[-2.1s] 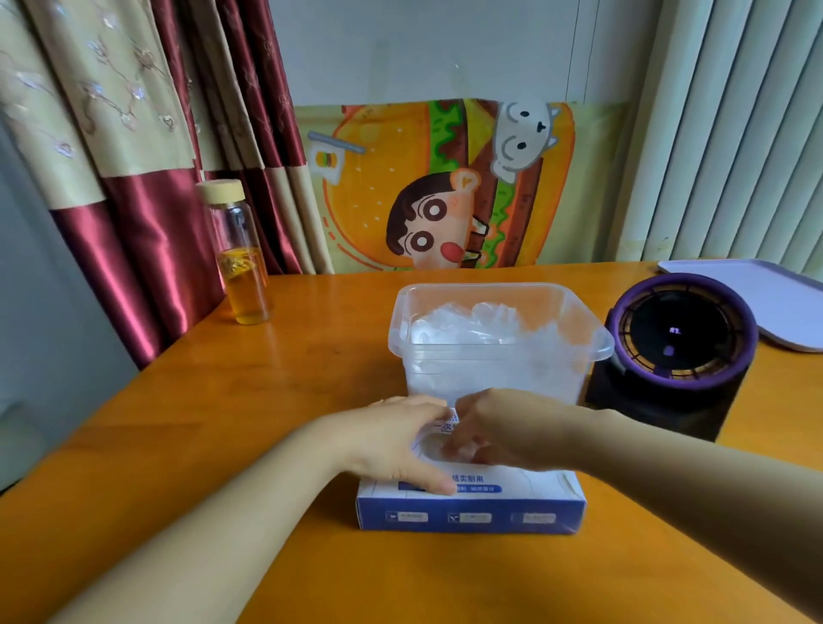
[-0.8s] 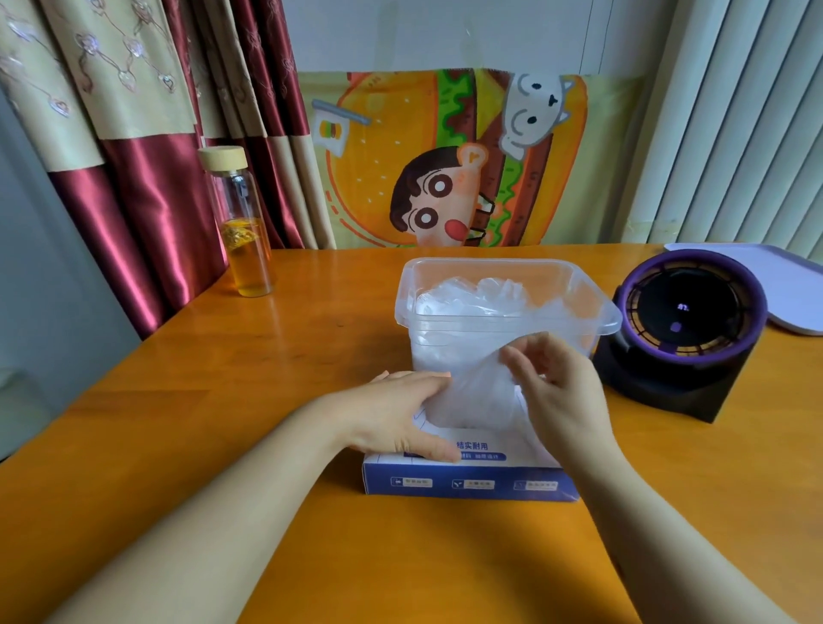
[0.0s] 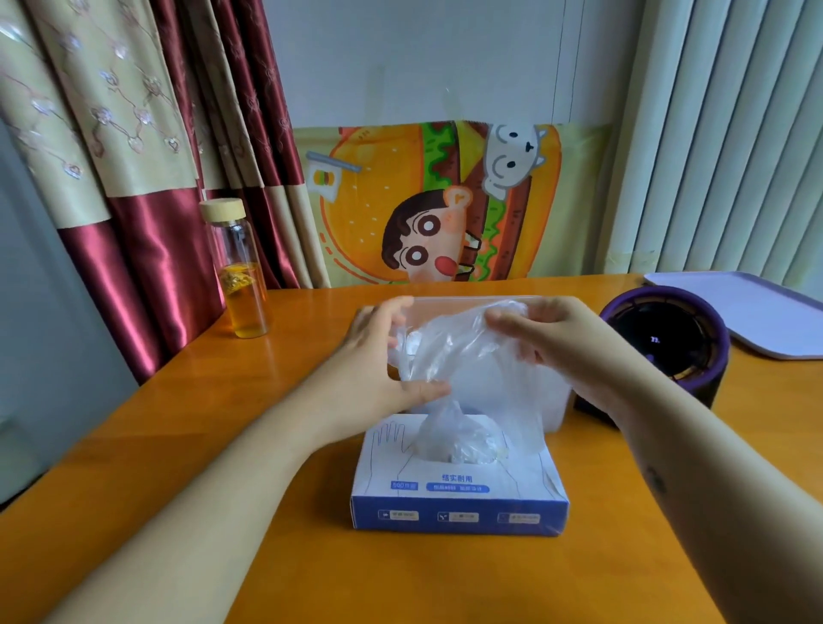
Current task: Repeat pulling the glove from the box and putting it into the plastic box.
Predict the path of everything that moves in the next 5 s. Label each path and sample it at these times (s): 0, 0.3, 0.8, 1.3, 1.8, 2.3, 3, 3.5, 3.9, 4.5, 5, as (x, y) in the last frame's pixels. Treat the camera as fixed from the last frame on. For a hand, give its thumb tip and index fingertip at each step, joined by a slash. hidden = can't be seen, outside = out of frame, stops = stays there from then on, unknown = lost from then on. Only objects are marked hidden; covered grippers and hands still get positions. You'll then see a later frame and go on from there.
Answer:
clear plastic glove: (482, 360) (472, 358) (457, 330) (453, 352) (432, 338) (441, 334) (481, 356) (476, 356) hidden hidden hidden
clear plastic glove: (453, 437) (453, 437) (453, 437) (453, 437) (453, 437) (453, 437) (453, 437) (453, 437) (453, 437) (454, 428) (464, 369)
left hand: (456, 381)/(418, 287) (440, 301)/(446, 304) (401, 286)/(410, 284) (441, 312)/(441, 261) (413, 290)/(426, 283) (355, 230)/(368, 230) (458, 376)/(462, 344) (442, 366)/(464, 364) (471, 314)/(479, 301) (460, 456)/(465, 403) (458, 452)/(457, 393)
right hand: (479, 307)/(481, 332) (489, 296)/(473, 300) (511, 297)/(511, 294) (428, 261)/(456, 300) (460, 283)/(461, 268) (491, 312)/(475, 284) (499, 325)/(498, 302) (498, 366)/(497, 349) (468, 319)/(466, 309) (433, 380)/(439, 388) (477, 282)/(477, 295)

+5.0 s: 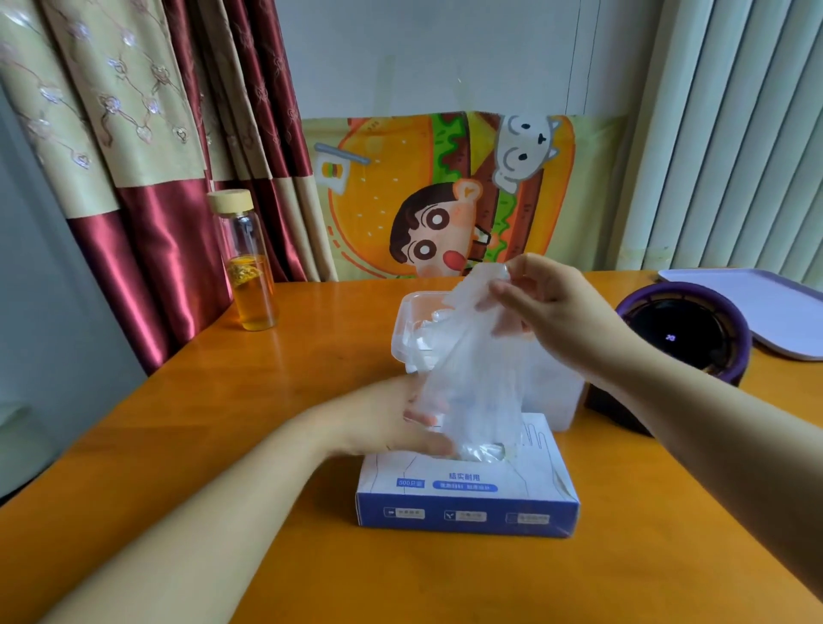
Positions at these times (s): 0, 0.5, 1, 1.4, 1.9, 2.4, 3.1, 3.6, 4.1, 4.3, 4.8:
clear plastic glove: (473, 367) (504, 352) (439, 328) (441, 319) (484, 345) (498, 357) (488, 354) hidden hidden hidden hidden
clear plastic glove: hidden (460, 447) (460, 447) (460, 447) (460, 447) (460, 447) (460, 447) (460, 447) (460, 447) (454, 448) (435, 446)
left hand: (466, 451)/(465, 391) (466, 295)/(472, 253) (412, 283)/(408, 209) (361, 296)/(326, 246) (457, 323)/(466, 303) (488, 376)/(486, 339) (477, 360)/(481, 334) (459, 455)/(466, 420) (466, 471)/(469, 406) (467, 470)/(466, 408) (466, 473)/(463, 412)
right hand: (489, 277)/(488, 291) (464, 249)/(483, 244) (498, 250)/(465, 256) (456, 281)/(431, 231) (490, 316)/(472, 270) (516, 321)/(500, 285) (499, 369)/(489, 333) (458, 454)/(446, 430) (449, 448)/(452, 444) (455, 428)/(460, 426) (446, 446)/(441, 429)

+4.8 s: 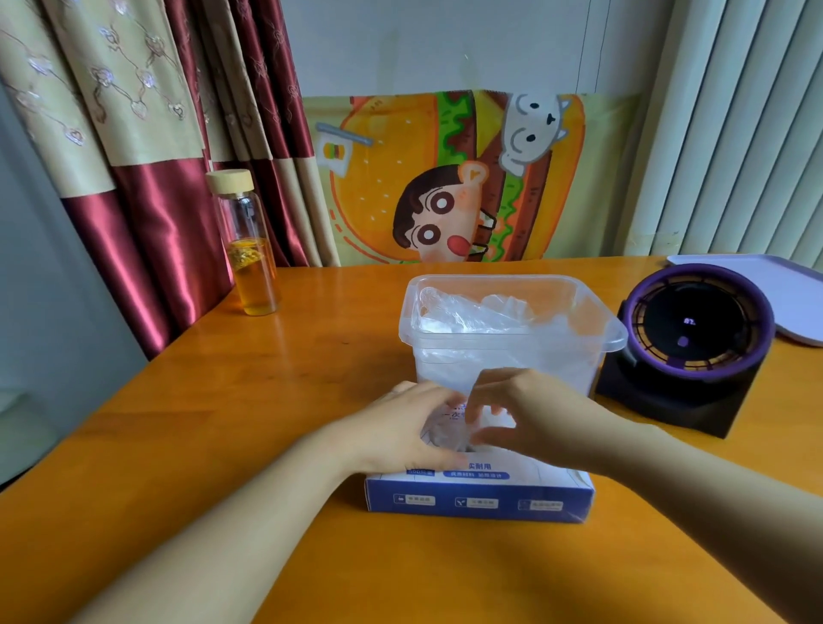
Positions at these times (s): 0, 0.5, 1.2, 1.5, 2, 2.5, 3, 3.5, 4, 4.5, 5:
clear plastic glove: (447, 428) (459, 425) (464, 417) (479, 402) (494, 370) (539, 350) (540, 311) (510, 318) (455, 265) (471, 333) (511, 334)
blue and white glove box: (478, 473) (478, 473) (478, 473) (478, 473) (480, 461) (485, 466) (483, 462) (476, 448) stops
left hand: (479, 457)/(475, 395) (483, 454)/(478, 389) (484, 459)/(471, 369) (482, 453)/(487, 395) (491, 451)/(466, 353) (528, 381)/(537, 330) (462, 422)/(482, 430) (523, 270)/(508, 176) (428, 213)/(419, 230) (316, 240)/(327, 231) (482, 317)/(490, 301)
right hand: (459, 429)/(452, 412) (455, 397)/(450, 384) (466, 407)/(459, 392) (495, 350)/(494, 371) (524, 295)/(498, 331) (536, 306)/(509, 331) (607, 202)/(569, 246) (488, 192)/(471, 232) (500, 242)/(535, 243) (507, 303)/(521, 278) (547, 303)/(552, 277)

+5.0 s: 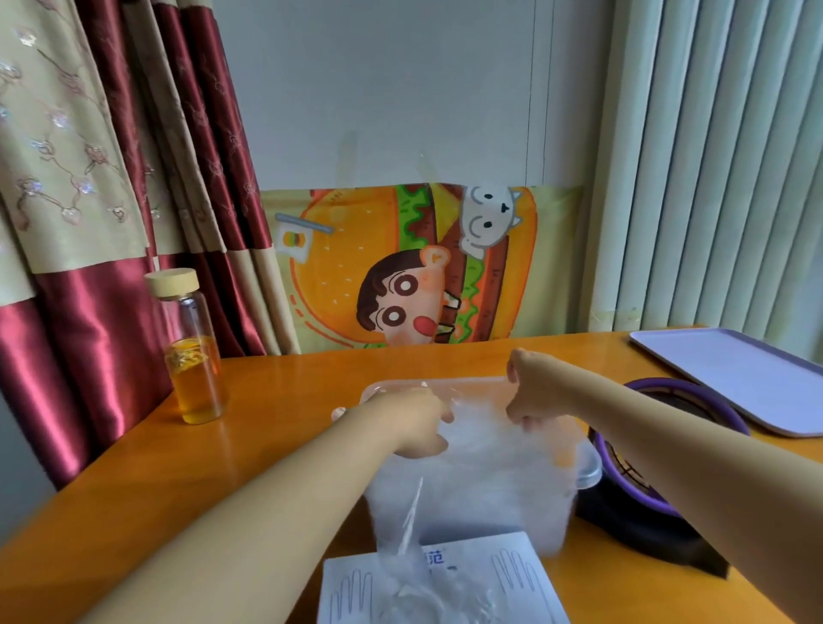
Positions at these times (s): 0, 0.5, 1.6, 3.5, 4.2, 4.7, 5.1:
clear plastic glove: (476, 457) (466, 458) (455, 438) hidden hidden hidden hidden
clear plastic glove: (444, 600) (444, 600) (444, 600) (424, 448) (410, 501) (405, 487) (417, 443)
left hand: (443, 437)/(452, 412) (443, 463)/(457, 440) (445, 463)/(451, 403) (311, 463)/(333, 465) (409, 429)/(410, 420) (344, 396)/(360, 389) (358, 354)/(372, 344)
right hand: (512, 420)/(515, 384) (489, 465)/(463, 422) (468, 433)/(461, 390) (485, 426)/(485, 418) (432, 402)/(446, 385) (472, 430)/(489, 401) (481, 391)/(513, 407)

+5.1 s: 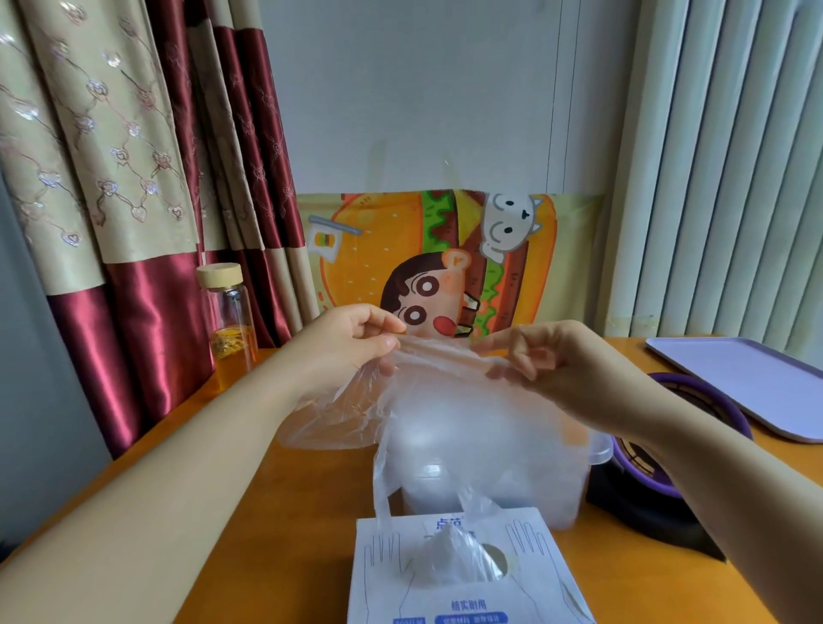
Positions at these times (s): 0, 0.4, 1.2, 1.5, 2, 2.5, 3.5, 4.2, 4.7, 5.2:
clear plastic glove: (444, 418) (444, 416) (453, 358) (458, 406) (487, 420) (499, 440) hidden hidden hidden hidden
clear plastic glove: (453, 557) (453, 557) (453, 557) (453, 557) (453, 557) (453, 557) (453, 557) (456, 535) (458, 534) (473, 522)
left hand: (395, 338)/(408, 330) (400, 353)/(411, 343) (386, 385)/(412, 359) (351, 354)/(381, 338) (465, 454)/(462, 453) (458, 449)/(463, 425) (479, 487)/(486, 467) (441, 515)/(437, 523) (434, 489)/(434, 496) (461, 535)/(454, 513)
right hand: (503, 374)/(532, 383) (467, 376)/(433, 347) (461, 348)/(462, 326) (501, 418)/(491, 377) (522, 446)/(522, 418) (522, 414)/(517, 381) (472, 574)/(457, 527) (480, 492)/(466, 504) (488, 494)/(479, 521) (472, 447)/(468, 478)

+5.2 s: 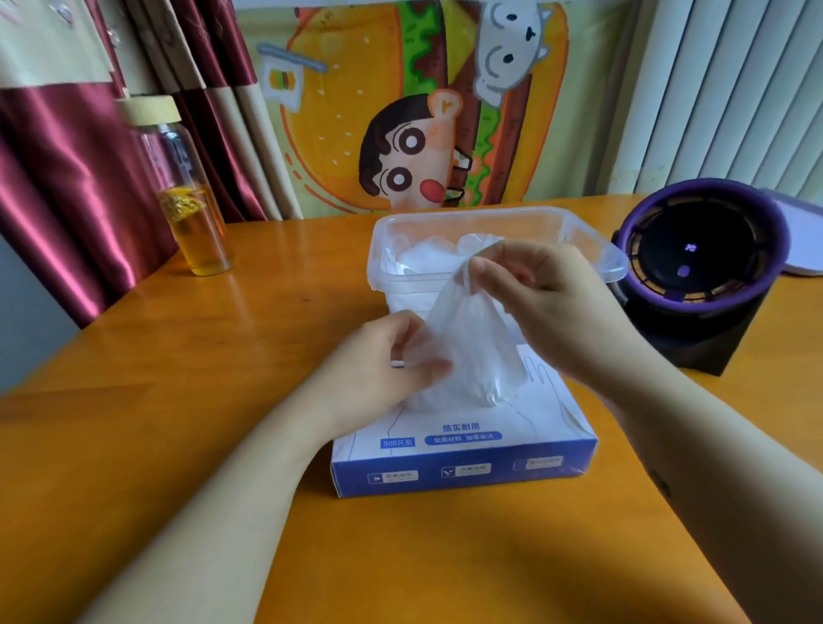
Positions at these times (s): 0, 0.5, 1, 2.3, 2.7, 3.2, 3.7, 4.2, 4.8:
clear plastic glove: (469, 341) (462, 247) (456, 213) (495, 263) (476, 276) (472, 297) (473, 286) hidden hidden
clear plastic glove: hidden (448, 369) (448, 369) (448, 369) (448, 369) (448, 369) (448, 369) (448, 369) (452, 341)
left hand: (456, 357)/(448, 341) (373, 206)/(366, 175) (389, 130)/(388, 125) (489, 271)/(476, 251) (463, 305)/(473, 278) (483, 261)/(486, 245) (437, 310)/(451, 285) (460, 302)/(458, 261) (458, 402)/(452, 348)
right hand: (469, 257)/(464, 293) (465, 131)/(461, 169) (498, 37)/(486, 42) (509, 236)/(497, 196) (493, 262)/(476, 235) (495, 294)/(478, 263) (501, 272)/(489, 256) (459, 320)/(446, 280) (455, 233)/(449, 242)

